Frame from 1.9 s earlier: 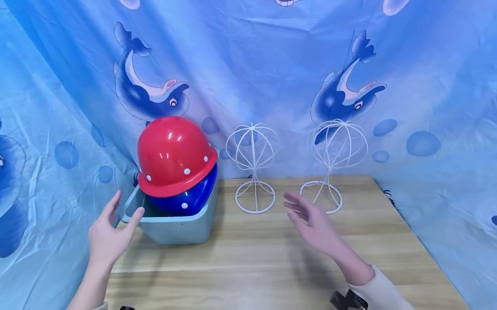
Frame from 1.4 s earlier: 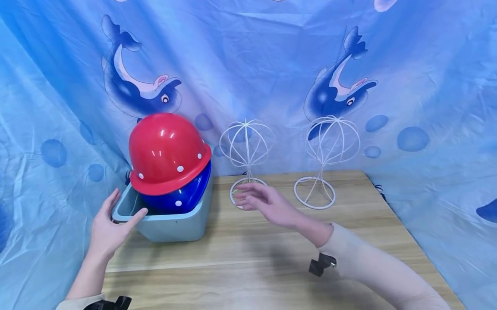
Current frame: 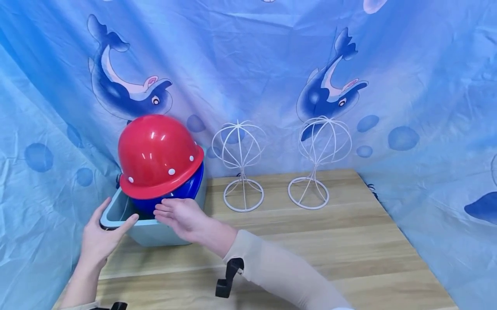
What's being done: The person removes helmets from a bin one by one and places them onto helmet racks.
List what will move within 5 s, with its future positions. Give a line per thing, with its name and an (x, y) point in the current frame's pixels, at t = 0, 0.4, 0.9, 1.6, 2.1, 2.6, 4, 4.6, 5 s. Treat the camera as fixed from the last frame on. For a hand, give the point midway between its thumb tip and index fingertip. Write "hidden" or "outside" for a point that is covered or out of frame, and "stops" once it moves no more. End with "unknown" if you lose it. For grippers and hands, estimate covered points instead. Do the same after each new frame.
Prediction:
red hard hat: (158, 157) (158, 157) (160, 151) (160, 149) (157, 143) (162, 138) (212, 92) (239, 91) (249, 91)
right hand: (154, 202) (143, 197) (145, 187) (155, 177) (159, 173) (172, 168) (228, 136) (251, 134) (262, 132)

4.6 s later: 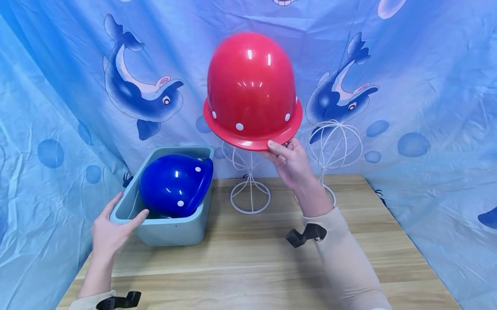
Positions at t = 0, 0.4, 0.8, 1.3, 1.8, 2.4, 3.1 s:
red hard hat: (252, 92) (262, 93) (274, 96) (291, 93) (305, 93) (324, 95) (333, 95)
right hand: (263, 136) (274, 134) (285, 138) (303, 134) (315, 134) (334, 136) (342, 134)

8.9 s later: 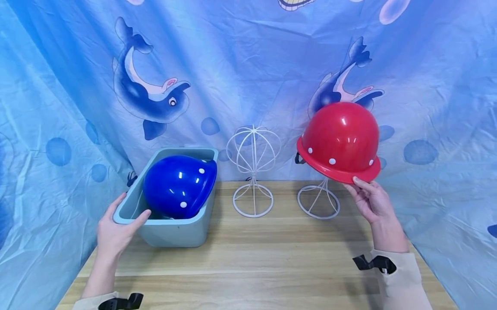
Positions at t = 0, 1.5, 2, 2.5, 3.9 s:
right hand: (354, 173) (353, 176) (355, 174) (354, 173) (279, 198)

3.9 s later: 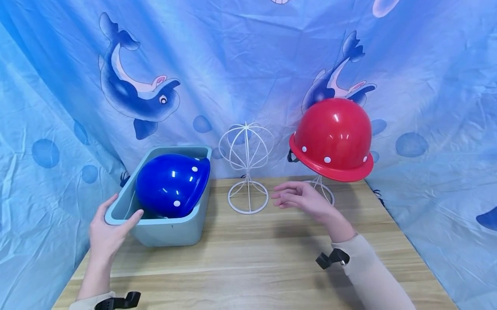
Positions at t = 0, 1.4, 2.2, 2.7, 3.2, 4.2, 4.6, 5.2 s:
blue hard hat: (172, 185) (172, 185) (171, 184) (169, 185) (168, 184) (169, 175) (168, 172) (169, 167)
right hand: (272, 195) (204, 186) (192, 180) (184, 183) (183, 183) (190, 176) (191, 176) (194, 173)

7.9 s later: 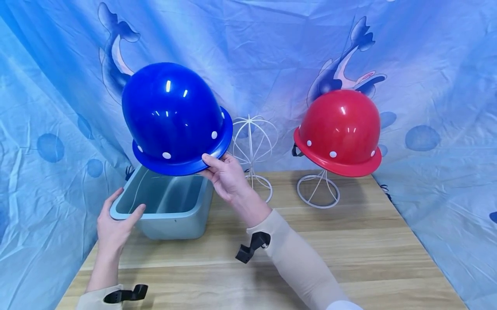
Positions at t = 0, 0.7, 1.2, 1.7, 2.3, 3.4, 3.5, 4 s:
blue hard hat: (175, 120) (204, 104) (225, 97) (232, 93) (253, 77) (251, 110) (251, 112) (249, 122)
right hand: (197, 152) (220, 140) (238, 134) (245, 131) (263, 120) (255, 142) (256, 144) (253, 151)

